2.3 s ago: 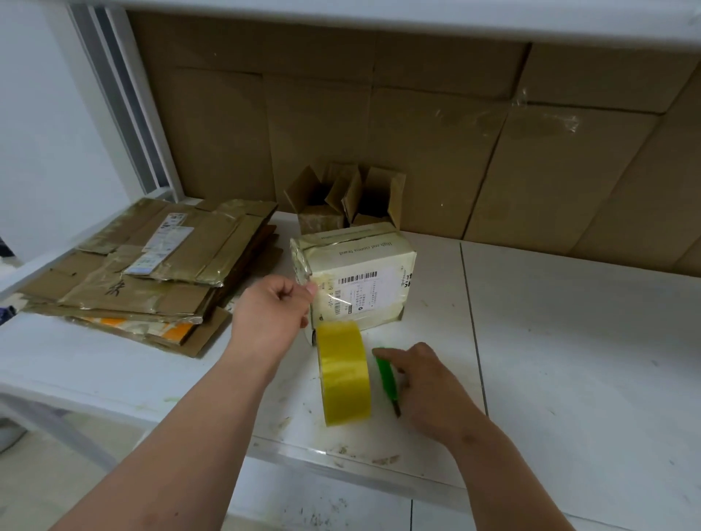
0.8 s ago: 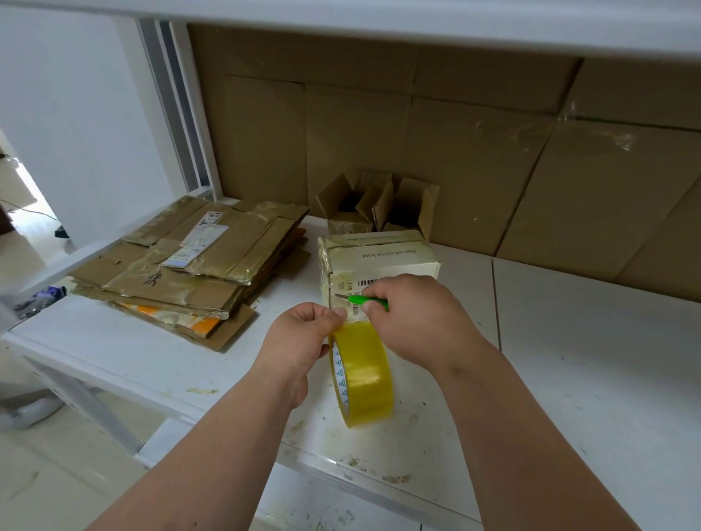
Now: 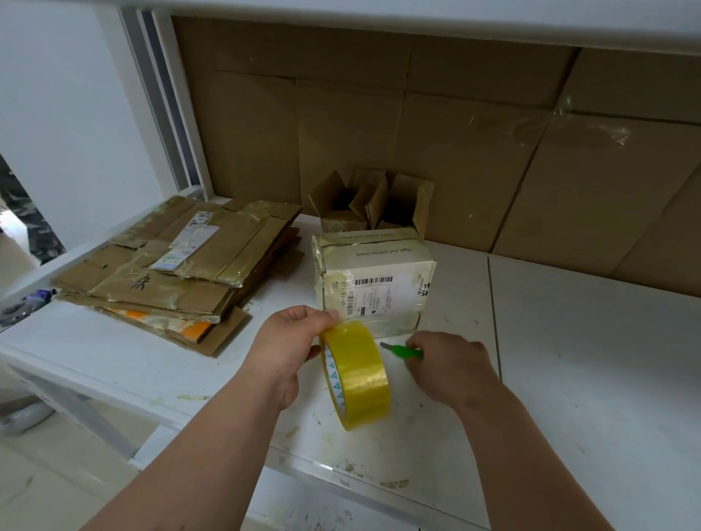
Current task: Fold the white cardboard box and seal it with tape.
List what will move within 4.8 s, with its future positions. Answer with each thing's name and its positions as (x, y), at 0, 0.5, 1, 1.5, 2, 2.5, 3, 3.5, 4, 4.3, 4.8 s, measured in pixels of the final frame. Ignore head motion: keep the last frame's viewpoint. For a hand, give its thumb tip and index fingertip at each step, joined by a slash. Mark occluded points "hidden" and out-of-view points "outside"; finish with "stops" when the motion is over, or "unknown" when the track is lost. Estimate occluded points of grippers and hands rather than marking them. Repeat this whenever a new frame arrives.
white cardboard box: (373, 284) (373, 284) (374, 277) (375, 278) (373, 278) (374, 276) (354, 287) (357, 290) (351, 291) (351, 290) (357, 292)
yellow tape roll: (355, 374) (355, 375) (355, 376) (365, 376) (357, 373) (350, 363) (353, 370) (349, 372) (356, 378) (361, 378) (414, 403)
left hand: (338, 313)/(334, 322) (339, 312)/(331, 323) (339, 272)/(342, 245) (342, 294)/(344, 248) (329, 293)/(341, 249) (332, 284)/(341, 250) (297, 274)/(291, 229) (312, 278)/(302, 253) (303, 267)/(285, 244) (314, 280)/(275, 236) (412, 347)/(409, 321)
right hand: (411, 352)/(404, 345) (339, 307)/(343, 316) (344, 308)/(352, 320) (361, 309)/(363, 319) (358, 304)/(355, 314) (375, 298)/(371, 303) (380, 309)/(375, 324) (380, 317)/(378, 335) (385, 321)/(383, 332) (388, 325)/(388, 336) (433, 332)/(427, 342)

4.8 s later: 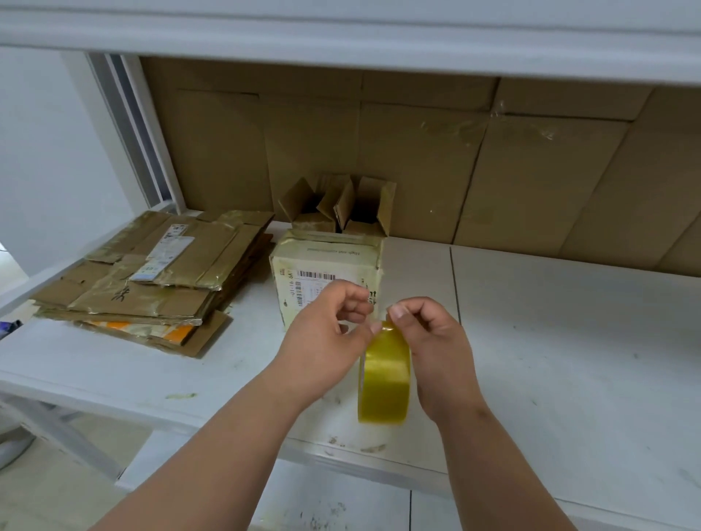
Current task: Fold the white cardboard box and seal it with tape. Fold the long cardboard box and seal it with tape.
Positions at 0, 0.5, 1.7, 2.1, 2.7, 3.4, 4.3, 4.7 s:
white cardboard box: (326, 279) (326, 279) (326, 283) (328, 279) (328, 280) (413, 249) (413, 231) (415, 225)
yellow tape roll: (384, 374) (417, 398) (434, 385) stops
left hand: (377, 323)/(372, 300) (417, 340)/(418, 347) (284, 274)/(262, 252) (289, 264)/(274, 242) (271, 240)/(268, 204) (368, 220)/(385, 245) (407, 256)/(403, 232) (359, 254)/(354, 237)
right hand: (394, 308)/(389, 317) (427, 338)/(425, 349) (364, 288)/(378, 245) (360, 282)/(377, 251) (382, 275)/(394, 247) (458, 298)/(469, 272) (424, 272)/(433, 256) (391, 269)/(395, 255)

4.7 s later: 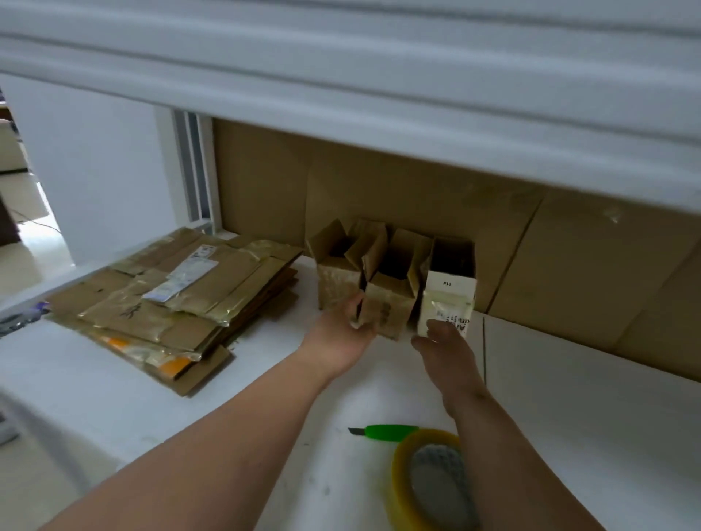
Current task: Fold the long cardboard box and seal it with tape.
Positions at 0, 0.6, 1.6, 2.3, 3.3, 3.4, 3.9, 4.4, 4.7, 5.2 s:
long brown cardboard box: (206, 275) (203, 271) (251, 239) (430, 443) (273, 407) (289, 405) (406, 439) (406, 460) (403, 463) (395, 453)
left hand: (382, 316)/(380, 295) (168, 320)/(199, 281) (119, 228)/(136, 224) (290, 372)/(329, 371) (172, 376)/(190, 361) (194, 375)/(213, 360) (318, 409)/(334, 392) (340, 428)/(342, 414) (320, 421)/(326, 424) (334, 410)/(348, 351)
right hand: (415, 336)/(422, 320) (233, 334)/(253, 305) (269, 322)/(310, 296) (569, 526)/(627, 476) (335, 435)/(369, 391) (352, 439)/(387, 399) (482, 491)/(523, 449) (481, 510)/(496, 468) (492, 489)/(504, 505) (481, 462)/(489, 405)

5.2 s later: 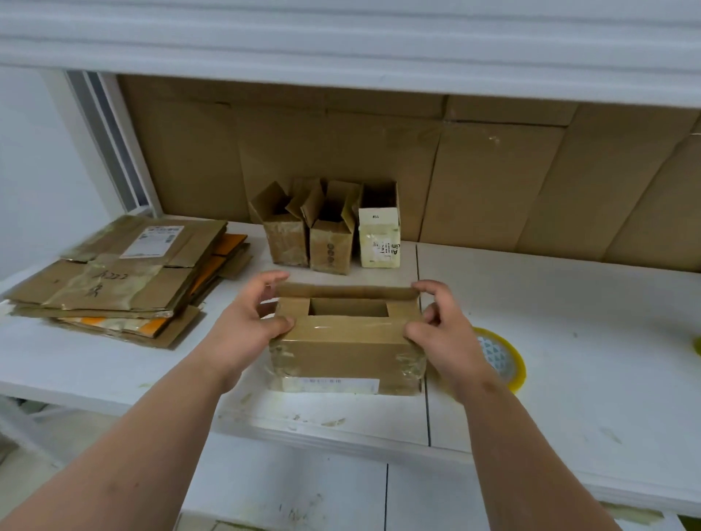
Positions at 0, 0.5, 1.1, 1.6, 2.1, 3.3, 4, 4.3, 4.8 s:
yellow tape roll: (492, 362) (492, 362) (492, 362) (492, 362) (471, 353) (355, 264) (295, 290) (330, 274) (411, 281)
long brown cardboard box: (347, 340) (344, 343) (332, 345) (330, 349) (334, 349) (301, 353) stops
left hand: (293, 317)/(295, 272) (295, 320)/(298, 310) (318, 337)/(317, 285) (330, 346)/(318, 307) (304, 325)/(313, 306) (317, 275)/(311, 270) (238, 205)/(236, 218) (193, 203)/(196, 209) (176, 223)/(180, 220)
right hand: (405, 327)/(405, 287) (408, 328)/(393, 319) (336, 353)/(359, 322) (389, 335)/(403, 301) (458, 354)/(459, 353) (313, 289)/(323, 284) (284, 346)/(295, 319) (334, 278)/(339, 275) (388, 220)/(389, 231)

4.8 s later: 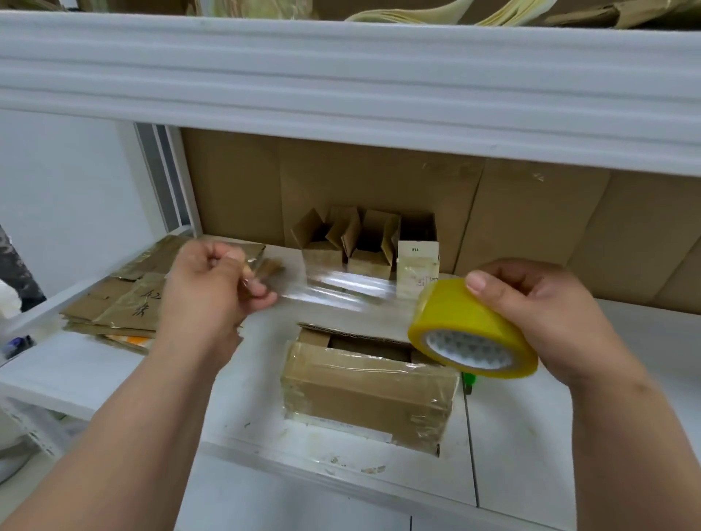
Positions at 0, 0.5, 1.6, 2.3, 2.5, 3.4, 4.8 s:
yellow tape roll: (472, 330) (461, 329) (479, 354) (458, 358) (455, 369) (449, 359) (446, 413)
long brown cardboard box: (369, 388) (370, 374) (372, 394) (369, 391) (367, 388) (367, 396) (366, 423)
left hand: (236, 255)/(242, 254) (265, 305)/(272, 309) (298, 313)/(300, 319) (286, 322)/(287, 319) (287, 318)/(288, 317) (284, 331)/(288, 337) (283, 381)/(297, 385)
right hand: (461, 272)/(455, 279) (449, 288)/(449, 298) (482, 305)/(493, 346) (447, 326)/(479, 358) (458, 354)/(491, 380) (451, 354)/(447, 347) (444, 390)/(443, 406)

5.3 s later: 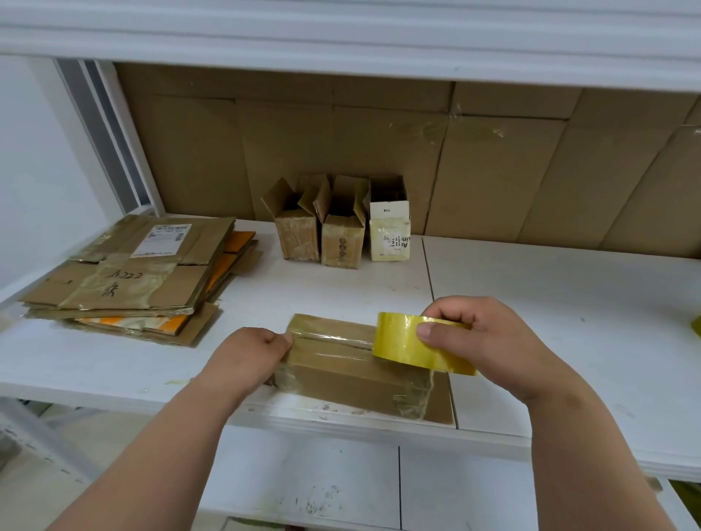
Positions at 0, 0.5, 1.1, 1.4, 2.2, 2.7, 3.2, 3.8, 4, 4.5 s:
yellow tape roll: (424, 344) (429, 351) (475, 337) (496, 363) (484, 394) (473, 388) (409, 375) (418, 386) (427, 392) (431, 393)
long brown cardboard box: (354, 367) (359, 368) (358, 367) (363, 371) (364, 365) (352, 349) (345, 315) (344, 316) (346, 316) (360, 316)
left hand: (288, 329)/(283, 359) (304, 334)/(314, 302) (345, 365)/(301, 303) (346, 369)/(313, 300) (407, 354)/(365, 301) (420, 364)/(405, 303) (351, 345)/(362, 309) (356, 326)/(364, 312) (357, 328)/(364, 310) (366, 328)/(358, 355)
right hand: (418, 327)/(417, 342) (425, 335)/(423, 349) (468, 309)/(458, 315) (482, 319)/(482, 332) (447, 339)/(462, 355) (458, 332)/(454, 349) (407, 356)/(403, 344) (438, 398)/(416, 382) (445, 396)/(420, 383) (453, 405)/(439, 392)

